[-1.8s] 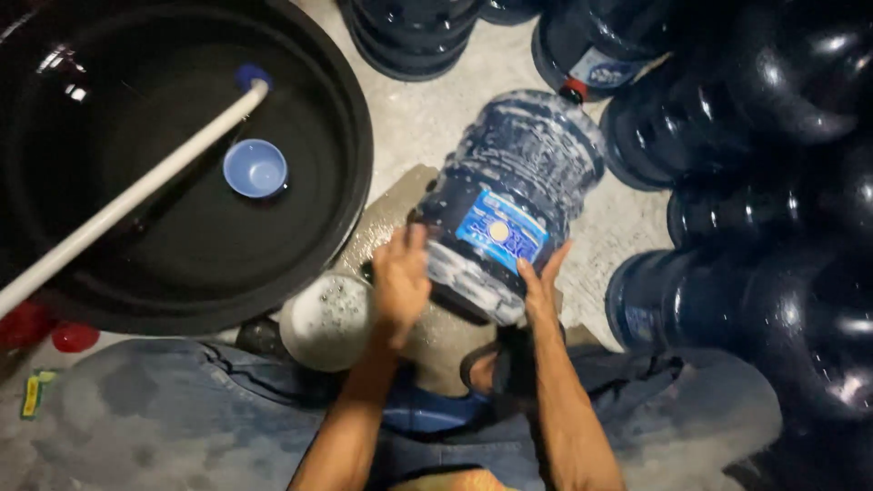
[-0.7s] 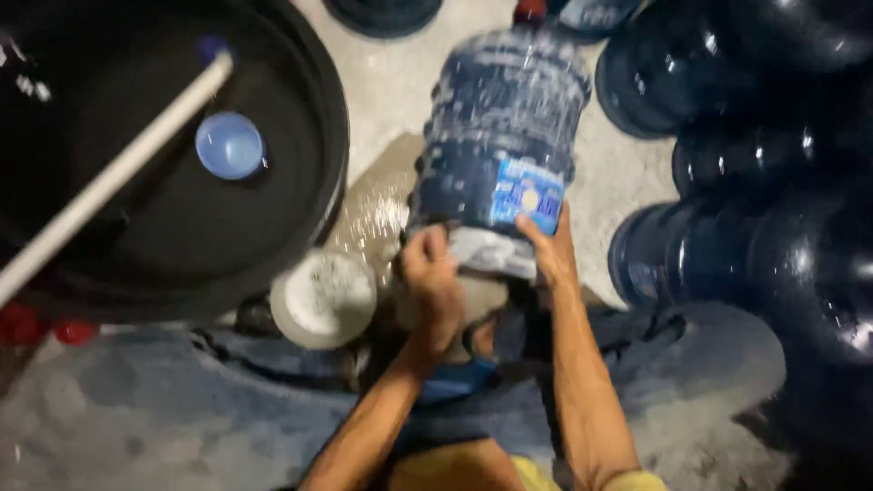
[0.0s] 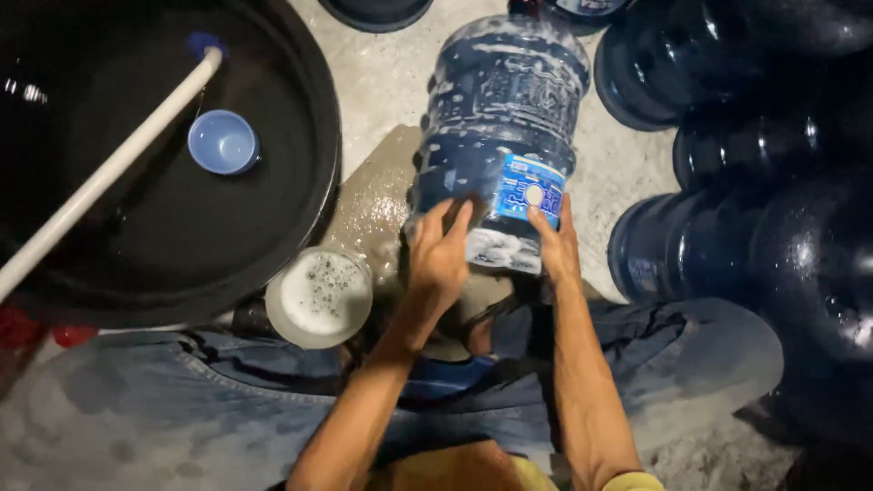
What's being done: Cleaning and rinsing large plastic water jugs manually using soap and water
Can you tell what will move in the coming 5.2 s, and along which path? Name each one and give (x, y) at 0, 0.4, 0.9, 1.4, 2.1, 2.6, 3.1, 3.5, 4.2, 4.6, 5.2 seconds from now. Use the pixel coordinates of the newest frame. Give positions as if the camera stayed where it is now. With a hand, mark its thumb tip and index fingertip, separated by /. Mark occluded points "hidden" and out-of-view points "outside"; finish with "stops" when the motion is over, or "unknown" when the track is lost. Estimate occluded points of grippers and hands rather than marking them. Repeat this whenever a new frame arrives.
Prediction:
large blue plastic water jug: (499, 142) (501, 142) (498, 145) (480, 138) (504, 155) (518, 156) (523, 161) (519, 165) (547, 135) (553, 50) (547, 83)
scrubbing sponge: (460, 215) (438, 162) (419, 195) (423, 204) (428, 216) (413, 206) (399, 179) (421, 131) (384, 75) (506, 128) (415, 57)
red jug cap: outside outside outside outside (539, 11) (586, 27) (612, 40) hidden hidden hidden hidden
left hand: (449, 231)/(449, 203) (434, 199)/(430, 163) (418, 246)/(419, 205) (482, 242)/(494, 197) (431, 256)/(419, 217) (428, 237)/(418, 213) (400, 177)/(397, 174) (437, 161)/(428, 126) (418, 99)/(373, 24) (504, 133)/(448, 56) (461, 75)/outside
right hand: (529, 210)/(565, 199) (522, 212)/(560, 197) (522, 198)/(559, 189) (529, 197)/(551, 188) (546, 209)/(558, 203) (541, 209)/(553, 204) (557, 226)/(528, 217) (612, 203)/(564, 212) (643, 142)/(681, 88) (669, 52)/outside (669, 71)/outside

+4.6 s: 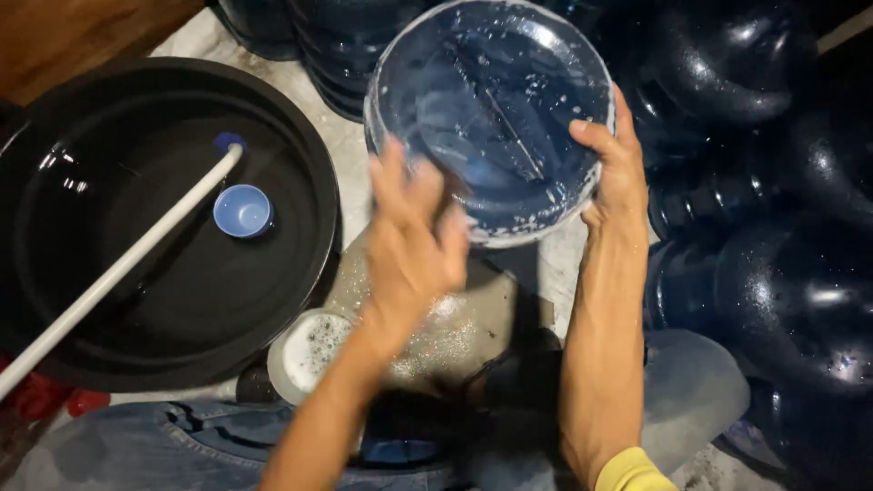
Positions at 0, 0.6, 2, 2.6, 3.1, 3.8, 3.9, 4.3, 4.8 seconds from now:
large blue plastic water jug: (488, 130) (488, 155) (474, 118) (431, 179) (430, 172) (428, 202) (431, 199) (442, 188) (421, 203)
scrubbing sponge: (439, 194) (364, 146) (427, 111) hidden hidden (417, 93) hidden hidden hidden
left hand: (439, 198)/(388, 145) (401, 157)/(339, 93) (434, 152)/(430, 78) (419, 177)/(421, 111) (474, 245)/(486, 201) (438, 155)/(440, 83) (449, 184)/(460, 108) (467, 188)/(455, 109) (487, 87)/(504, 22)
right hand: (574, 127)/(596, 77) (577, 141)/(592, 86) (553, 103)/(601, 75) (510, 168)/(545, 107) (509, 156)/(551, 103) (512, 178)/(537, 107) (518, 171)/(535, 100) (508, 209)/(571, 156) (504, 207)/(543, 136)

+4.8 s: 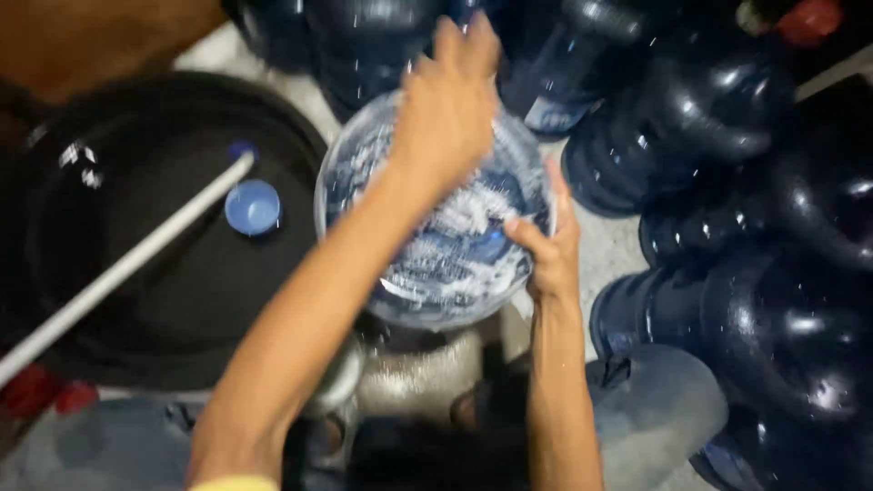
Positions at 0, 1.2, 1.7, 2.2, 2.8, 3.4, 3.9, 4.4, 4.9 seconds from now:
large blue plastic water jug: (435, 211) (464, 158) (453, 189) (436, 171) (403, 182) (471, 124) (484, 114) (455, 93) (469, 85)
scrubbing sponge: hidden hidden (467, 138) (476, 99) (489, 47) (362, 148) (324, 357) (306, 357) (289, 357)
small blue plastic cup: (252, 207) (252, 207) (252, 207) (252, 207) (252, 207) (252, 207) (252, 207) (264, 193) (273, 210)
left hand: (505, 112)/(525, 57) (421, 217)/(451, 201) (463, 164)/(472, 100) (497, 126)/(519, 92) (500, 97)/(515, 50) (348, 187)/(334, 132) (316, 319)/(324, 312) (279, 207)/(280, 219) (284, 233)/(288, 221)
right hand: (512, 220)/(551, 161) (544, 153)/(570, 111) (541, 150)/(571, 116) (512, 187)/(547, 129) (483, 196)/(515, 127) (554, 125)/(578, 90) (558, 97)/(597, 53) (498, 80)/(489, 47) (457, 48)/(480, 35)

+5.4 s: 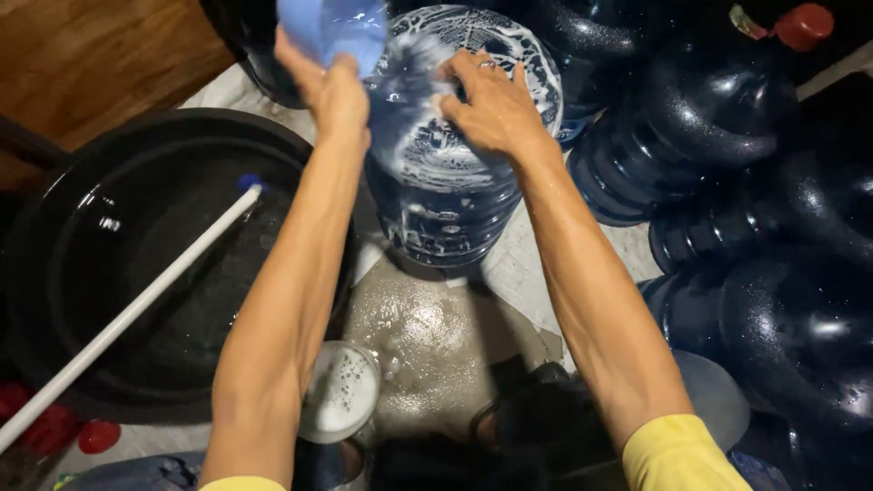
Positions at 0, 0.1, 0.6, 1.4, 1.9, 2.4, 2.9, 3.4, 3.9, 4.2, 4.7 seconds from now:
large blue plastic water jug: (457, 134) (460, 135) (464, 138) (463, 148) (484, 151) (502, 171) (468, 168) (467, 163) (485, 155) (497, 181) (502, 266)
small blue plastic cup: (334, 27) (369, 28) (261, 226) (328, 62) (365, 50) (267, 302) (330, 69) (389, 43) (296, 173) (233, 311) (124, 372)
left hand: (347, 65)/(287, 22) (377, 54)/(317, 4) (281, 229)/(233, 236) (355, 105)/(292, 72) (397, 88)/(319, 60) (238, 314)/(242, 331) (351, 114)/(330, 88) (393, 93)/(348, 16) (317, 179)/(268, 175) (293, 261)/(241, 265) (396, 246)/(427, 254)
right hand: (439, 97)/(439, 80) (447, 93)/(446, 76) (480, 101)/(463, 77) (430, 98)/(432, 65) (454, 117)/(512, 46) (508, 81)/(519, 48) (422, 102)/(434, 52) (419, 116)/(427, 75) (558, 113)/(600, 99) (577, 139)/(598, 115) (621, 211)/(596, 194)

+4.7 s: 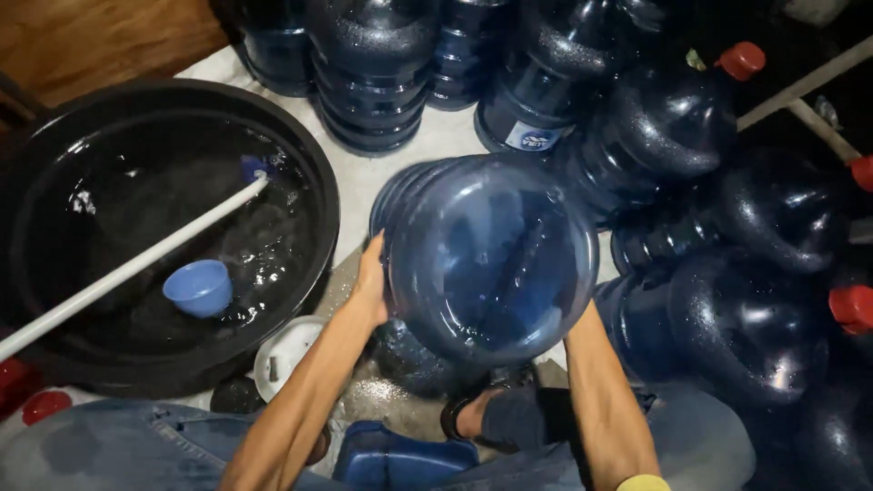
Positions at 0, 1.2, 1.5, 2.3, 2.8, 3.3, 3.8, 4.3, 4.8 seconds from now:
large blue plastic water jug: (483, 256) (426, 250) (397, 256) (396, 261) (393, 268) (405, 270) (434, 235) (457, 222) (444, 214)
small blue plastic cup: (199, 288) (199, 288) (199, 288) (199, 288) (199, 288) (199, 288) (199, 288) (199, 288) (99, 279)
red jug cap: hidden (413, 214) (347, 234) (350, 260) (347, 267) (357, 287) (322, 229) (226, 247) (226, 247)
left hand: (387, 227)/(414, 239) (331, 255)/(350, 263) (345, 198)/(345, 189) (369, 220)/(338, 233) (375, 235)/(336, 249) (382, 257)/(348, 256) (314, 185)/(292, 205) (199, 311)/(194, 322) (106, 293)/(119, 313)
right hand: (592, 214)/(569, 199) (505, 223)/(489, 204) (458, 216)/(448, 191) (352, 289)/(360, 227) (354, 300)/(361, 240) (351, 315)/(358, 253) (423, 231)/(441, 186) (468, 191)/(490, 160) (470, 191)/(485, 164)

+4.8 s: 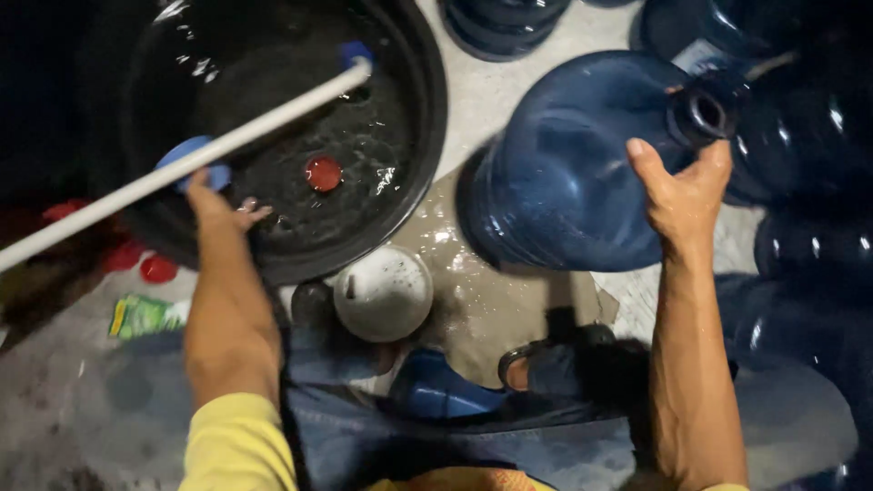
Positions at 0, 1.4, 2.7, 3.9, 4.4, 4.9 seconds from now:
large blue plastic water jug: (587, 164) (610, 165) (565, 156) (627, 148) (599, 178) (563, 199)
small blue plastic cup: (194, 165) (297, 185) outside (327, 200) (410, 176) outside
left hand: (203, 168)/(215, 187) (291, 198)/(246, 150) (505, 17)/outside (323, 211)/(283, 176) (385, 165)/(389, 155) (568, 27)/outside
right hand: (636, 140)/(674, 103) (632, 128)/(674, 96) (530, 90)/(577, 41) (688, 49)/(709, 30) (601, 98)/(654, 82) (549, 121)/(606, 88)

